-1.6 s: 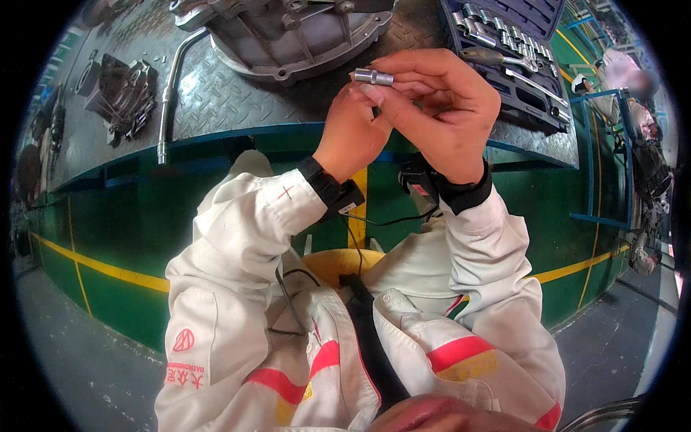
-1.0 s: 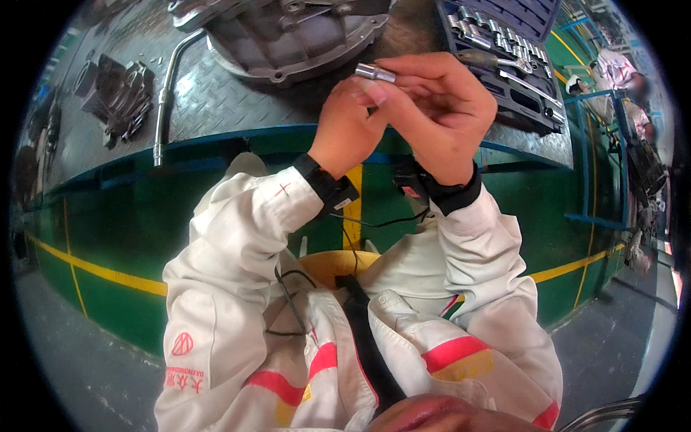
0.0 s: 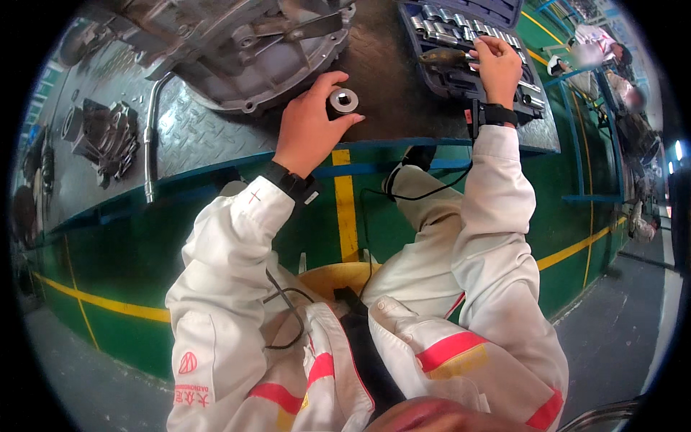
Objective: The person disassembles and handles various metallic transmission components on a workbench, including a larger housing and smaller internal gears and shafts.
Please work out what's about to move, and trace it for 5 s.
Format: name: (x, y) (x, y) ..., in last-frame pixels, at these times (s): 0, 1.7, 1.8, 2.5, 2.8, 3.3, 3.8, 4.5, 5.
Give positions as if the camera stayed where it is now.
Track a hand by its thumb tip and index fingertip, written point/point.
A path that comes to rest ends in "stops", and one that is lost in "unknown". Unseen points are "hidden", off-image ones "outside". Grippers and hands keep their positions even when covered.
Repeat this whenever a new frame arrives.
large chrome socket: (343, 102) (348, 101) (340, 101) (345, 109) (344, 100) (327, 90) (330, 97) (332, 107) (341, 110)
large chrome socket: (430, 12) outside (400, 40) (388, 114) (393, 108) (389, 92) (373, 102) (371, 107) (396, 92)
left hand: (356, 118)/(342, 79) (354, 117)/(350, 82) (351, 117)/(344, 81) (354, 125)/(352, 85) (348, 111)/(346, 88) (318, 84)/(340, 82) (350, 113)/(335, 78) (344, 121)/(341, 93) (337, 126)/(344, 97)
right hand: (475, 40)/(475, 39) (416, 9)/outside (410, 66)/(417, 22) (378, 122)/(377, 75) (389, 103)/(395, 68) (396, 87)/(390, 64) (378, 107)/(383, 68) (382, 100)/(386, 74) (431, 64)/(403, 75)

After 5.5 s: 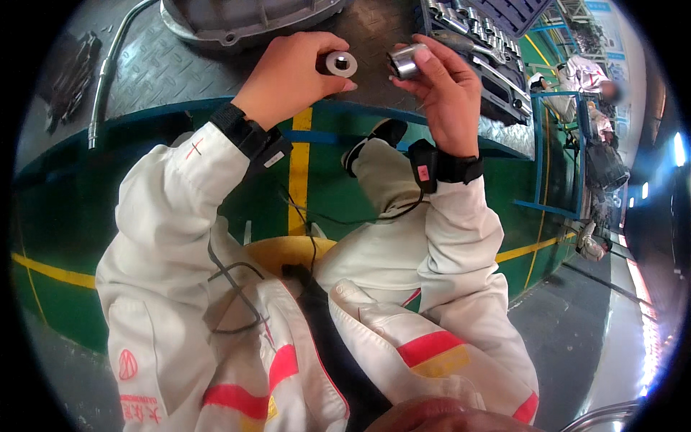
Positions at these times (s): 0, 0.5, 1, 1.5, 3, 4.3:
large chrome socket: (407, 62) (356, 47) (355, 49) (360, 43) (374, 45) (358, 46)
left hand: (344, 82)/(346, 45) (338, 80)/(341, 55) (342, 81)/(345, 54) (352, 74)/(350, 49) (303, 52)/(311, 31) (312, 48)/(320, 35)
right hand: (424, 51)/(411, 43) (343, 67)/(346, 32) (361, 73)/(360, 32) (365, 66)/(365, 29) (364, 70)/(371, 40) (348, 68)/(357, 47)

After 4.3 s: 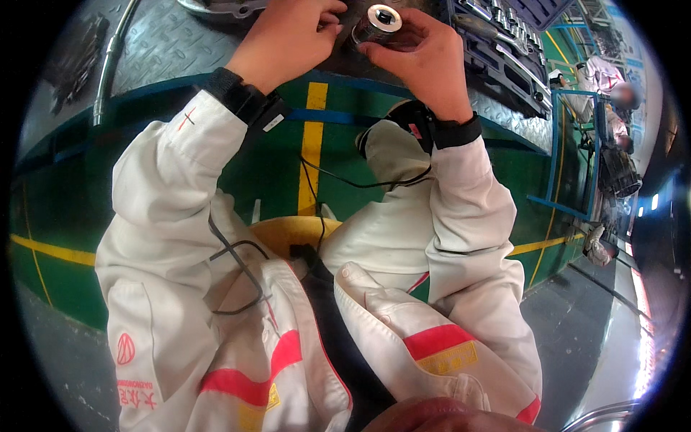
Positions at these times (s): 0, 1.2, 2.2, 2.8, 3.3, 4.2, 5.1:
large chrome socket: (360, 39) (360, 39) (382, 40) (379, 38) (408, 51) (387, 30) (393, 35)
left hand: (331, 23)/(339, 10) (339, 29)/(347, 15) (354, 51)/(364, 21) (350, 48)/(360, 19) (378, 59)/(386, 32) (361, 38)/(366, 10) (367, 43)/(375, 18)
right hand: (368, 44)/(378, 24) (374, 43)/(387, 23) (451, 18)/(452, 22) (427, 13)/(430, 8) (435, 18)/(438, 11) (437, 19)/(440, 12) (431, 18)/(435, 9)

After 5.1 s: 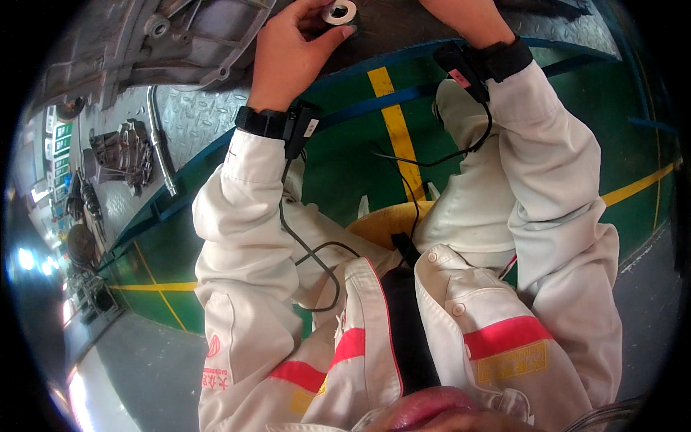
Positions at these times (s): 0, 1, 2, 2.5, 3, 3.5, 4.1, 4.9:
large chrome socket: (340, 14) (336, 21) (340, 19) (335, 30) (340, 27) (340, 27) (342, 25) (327, 30)
large chrome socket: hidden hidden hidden hidden hidden hidden outside (347, 10)
left hand: (346, 28)/(336, 3) (346, 37)/(337, 12) (351, 34)/(335, 6) (348, 49)/(337, 22) (352, 44)/(340, 18) (350, 46)/(337, 19) (354, 43)/(342, 19) (353, 38)/(338, 22)
right hand: outside outside outside outside outside outside (356, 7)/outside (362, 19)/outside

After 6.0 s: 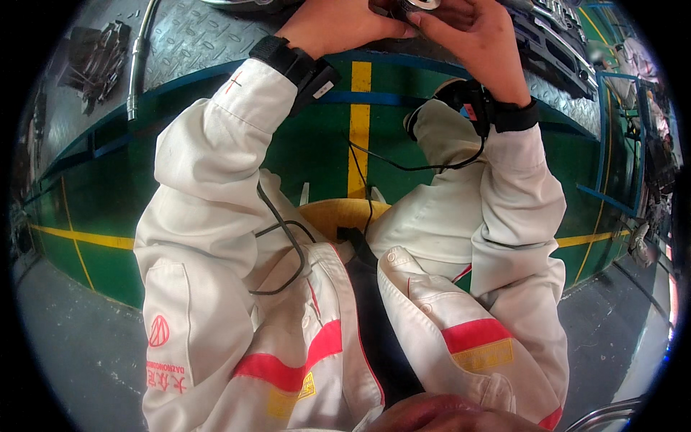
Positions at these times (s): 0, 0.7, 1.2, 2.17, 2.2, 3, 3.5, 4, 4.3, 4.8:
large chrome socket: hidden (385, 15) (399, 21) (394, 17) (391, 16) (407, 14) (409, 19) (403, 18) stops
left hand: (414, 30)/(413, 15) (406, 36)/(398, 5) (408, 43)/(401, 11) (412, 39)/(414, 4) (411, 38)/(412, 3) (417, 35)/(414, 12) (415, 31)/(412, 8) (406, 34)/(407, 12) (402, 36)/(405, 14) (404, 36)/(401, 14)
right hand: (418, 20)/outside (415, 34)/outside outside outside outside (433, 7)/outside (427, 14)/outside (423, 14)/outside (418, 15)/outside (416, 15)/outside

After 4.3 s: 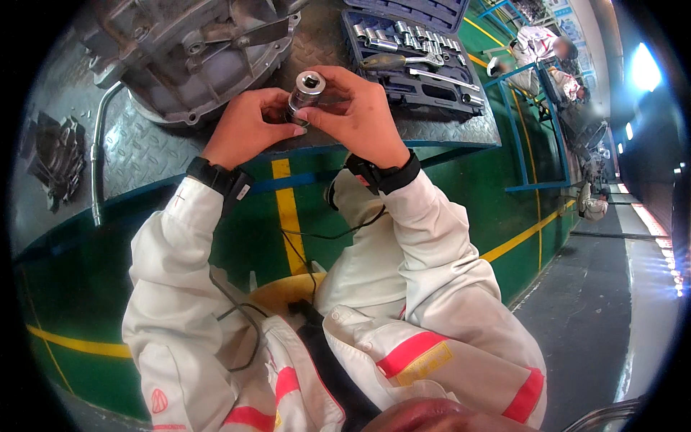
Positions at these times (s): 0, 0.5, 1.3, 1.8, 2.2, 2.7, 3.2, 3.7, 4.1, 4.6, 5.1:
left hand: (298, 131)/(298, 110) (299, 131)/(295, 111) (296, 141)/(294, 101) (303, 147)/(299, 106) (313, 137)/(306, 90) (299, 129)/(292, 83) (299, 132)/(291, 85) (307, 130)/(298, 80) (310, 130)/(302, 78) (293, 114)/(292, 80) (285, 106)/(287, 85)
right hand: (305, 113)/(308, 76) (302, 115)/(309, 75) (376, 50)/(373, 33) (393, 29)/(409, 20) (402, 28)/(413, 18) (408, 8)/(410, 11) (292, 58)/(296, 37) (298, 51)/(301, 29) (314, 44)/(312, 28) (336, 108)/(329, 78) (320, 108)/(317, 89)

